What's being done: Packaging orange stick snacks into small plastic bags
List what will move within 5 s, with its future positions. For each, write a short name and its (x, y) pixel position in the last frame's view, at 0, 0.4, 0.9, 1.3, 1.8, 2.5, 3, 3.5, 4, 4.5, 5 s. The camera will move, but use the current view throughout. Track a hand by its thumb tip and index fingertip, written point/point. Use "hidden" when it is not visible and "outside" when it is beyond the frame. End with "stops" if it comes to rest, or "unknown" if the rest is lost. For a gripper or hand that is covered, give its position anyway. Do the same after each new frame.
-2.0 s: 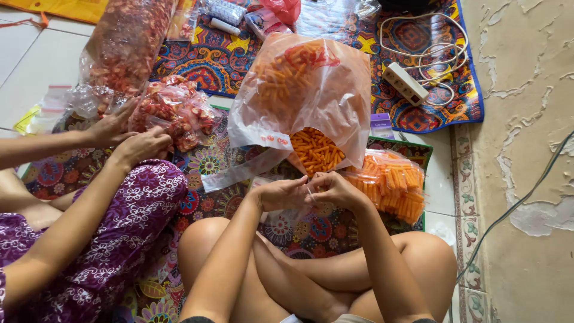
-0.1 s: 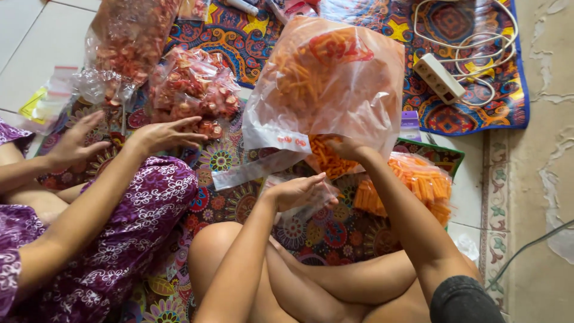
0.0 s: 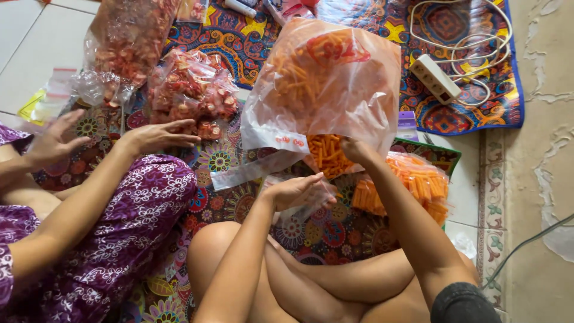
small clear zip bag: (314, 197) (298, 177) (298, 176) (301, 177) (302, 178) (309, 191) (313, 193) (311, 190) (310, 194) (305, 184) (307, 182)
first pinch of orange snack sticks: hidden hidden hidden hidden (342, 149) (325, 176) (314, 186) (307, 193) (305, 203) (301, 193) (303, 191)
left hand: (326, 173)/(337, 192) (295, 150)/(315, 157) (296, 149)/(317, 157) (299, 151)/(320, 160) (302, 154)/(320, 162) (321, 166)/(328, 187) (318, 160)/(331, 186) (316, 157)/(324, 187) (318, 161)/(321, 187) (307, 154)/(324, 171) (305, 150)/(326, 170)
right hand: (358, 147)/(351, 142) (334, 149)/(344, 148) (325, 142)/(326, 139) (327, 140)/(327, 139) (330, 152)/(332, 147) (323, 180)/(321, 176) (320, 173)/(322, 168) (327, 174)/(323, 168) (316, 189)/(313, 187) (323, 131)/(326, 127) (328, 138)/(330, 135)

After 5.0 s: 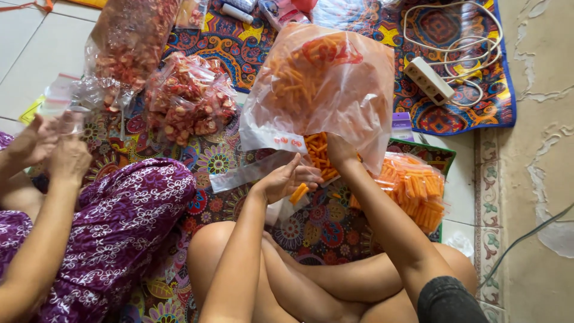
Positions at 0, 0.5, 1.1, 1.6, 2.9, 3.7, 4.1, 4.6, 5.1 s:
second pinch of orange snack sticks: hidden (321, 163) (306, 172) (302, 176) (297, 188) hidden hidden hidden hidden
left hand: (300, 152)/(321, 171) (304, 154)/(322, 178) (305, 152)/(320, 176) (304, 147)/(316, 174) (306, 148)/(308, 175) (294, 148)/(322, 169) (293, 148)/(318, 164) (289, 146)/(315, 160) (288, 145)/(314, 159)
right hand: (323, 141)/(326, 137) (326, 157)/(323, 150) (313, 167)/(313, 161) (323, 156)/(315, 161) (309, 170)/(304, 172) (316, 131)/(322, 135) (320, 136)/(325, 134) (311, 141)/(318, 142) (314, 142)/(314, 136)

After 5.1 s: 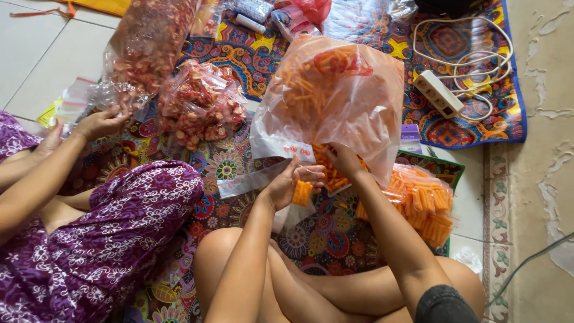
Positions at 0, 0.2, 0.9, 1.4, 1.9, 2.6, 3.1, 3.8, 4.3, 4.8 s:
small clear zip bag: (304, 187) (304, 186) (314, 203) (314, 202) (315, 205) (315, 203) (313, 202) (311, 192) (301, 178) (307, 193)
third pinch of orange snack sticks: (328, 151) (334, 159) (322, 181) (322, 187) (320, 190) (314, 204) hidden hidden hidden hidden
left hand: (296, 154)/(322, 169) (300, 155)/(323, 171) (323, 166)/(335, 201) (321, 165)/(328, 195) (327, 170)/(336, 199) (322, 162)/(320, 196) (314, 166)/(328, 192) (312, 165)/(331, 176) (289, 150)/(316, 153) (309, 164)/(328, 177)
right hand: (322, 151)/(322, 145) (328, 160)/(328, 153) (326, 183)/(325, 179) (319, 191)/(322, 178) (327, 186)/(331, 178) (328, 184)/(322, 195) (320, 191)/(319, 193) (341, 164)/(331, 165) (324, 167)/(327, 167) (341, 167)/(342, 162)

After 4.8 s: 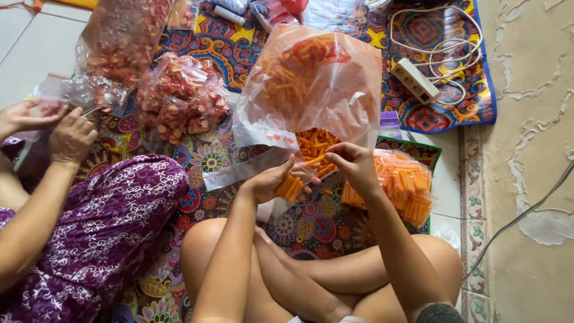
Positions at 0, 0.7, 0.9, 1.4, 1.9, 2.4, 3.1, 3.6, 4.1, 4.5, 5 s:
small clear zip bag: (293, 183) (295, 187) (297, 188) (300, 190) (301, 193) (302, 193) (310, 182) (308, 178) (291, 157) (292, 162) (302, 182)
fourth pinch of orange snack sticks: (316, 160) (304, 168) (304, 170) (303, 175) (303, 178) (301, 190) hidden hidden hidden hidden hidden
left hand: (294, 153)/(314, 167) (302, 158)/(319, 174) (303, 159)/(320, 174) (304, 164)/(316, 173) (304, 162)/(317, 167) (303, 163)/(321, 173) (314, 175)/(324, 176) (313, 171)/(318, 171) (274, 137)/(301, 134) (277, 139)/(305, 141) (299, 154)/(321, 168)
right hand: (325, 155)/(326, 150) (312, 162)/(313, 160) (310, 164)/(311, 164) (305, 171)/(306, 166) (307, 171)/(307, 167) (307, 176)/(303, 174) (316, 174)/(314, 172) (318, 173)/(317, 171) (317, 160)/(320, 160) (322, 165)/(325, 158) (340, 161)/(339, 155)

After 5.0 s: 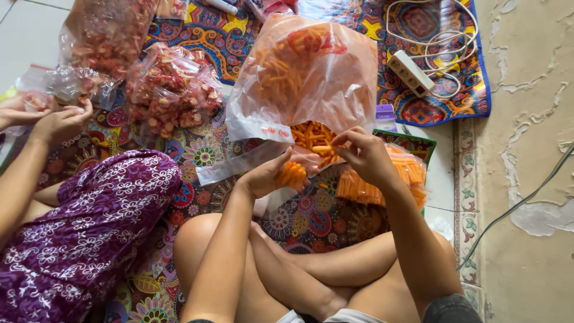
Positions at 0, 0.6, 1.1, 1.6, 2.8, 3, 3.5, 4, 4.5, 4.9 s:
orange snack stick: (323, 148) (301, 161) (296, 156) (290, 154) hidden hidden hidden hidden hidden hidden
left hand: (292, 145)/(314, 159) (294, 146)/(317, 160) (303, 168)/(310, 156) (299, 160)/(304, 147) (280, 142)/(311, 156) (283, 144)/(309, 157) (306, 170)/(308, 158) (307, 161)/(309, 160) (303, 156)/(305, 154) (308, 165)/(309, 161)
right hand: (333, 151)/(333, 145) (311, 158)/(315, 161) (321, 149)/(319, 147) (312, 167)/(318, 162) (306, 151)/(309, 148) (305, 156)/(308, 154) (315, 159)/(320, 158) (311, 163)/(310, 159) (307, 161)/(307, 150) (311, 164)/(310, 165)

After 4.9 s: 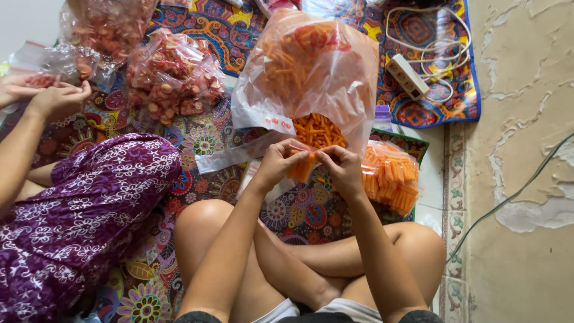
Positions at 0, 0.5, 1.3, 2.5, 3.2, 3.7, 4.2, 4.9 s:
small clear zip bag: (301, 163) (307, 173) (310, 175) (314, 173) (305, 172) (316, 175) (322, 173) (409, 200)
left hand: (312, 154)/(313, 150) (318, 162)/(318, 158) (317, 163)/(318, 162) (316, 155)/(318, 156) (308, 153)/(309, 154) (318, 157)/(317, 154) (326, 168)/(326, 163) (310, 156)/(306, 140)
right hand: (315, 153)/(314, 154) (322, 163)/(320, 162) (319, 166)/(320, 166) (323, 164)/(324, 162) (322, 165)/(325, 165) (326, 168)/(325, 167) (325, 174)/(326, 168) (407, 205)/(411, 203)

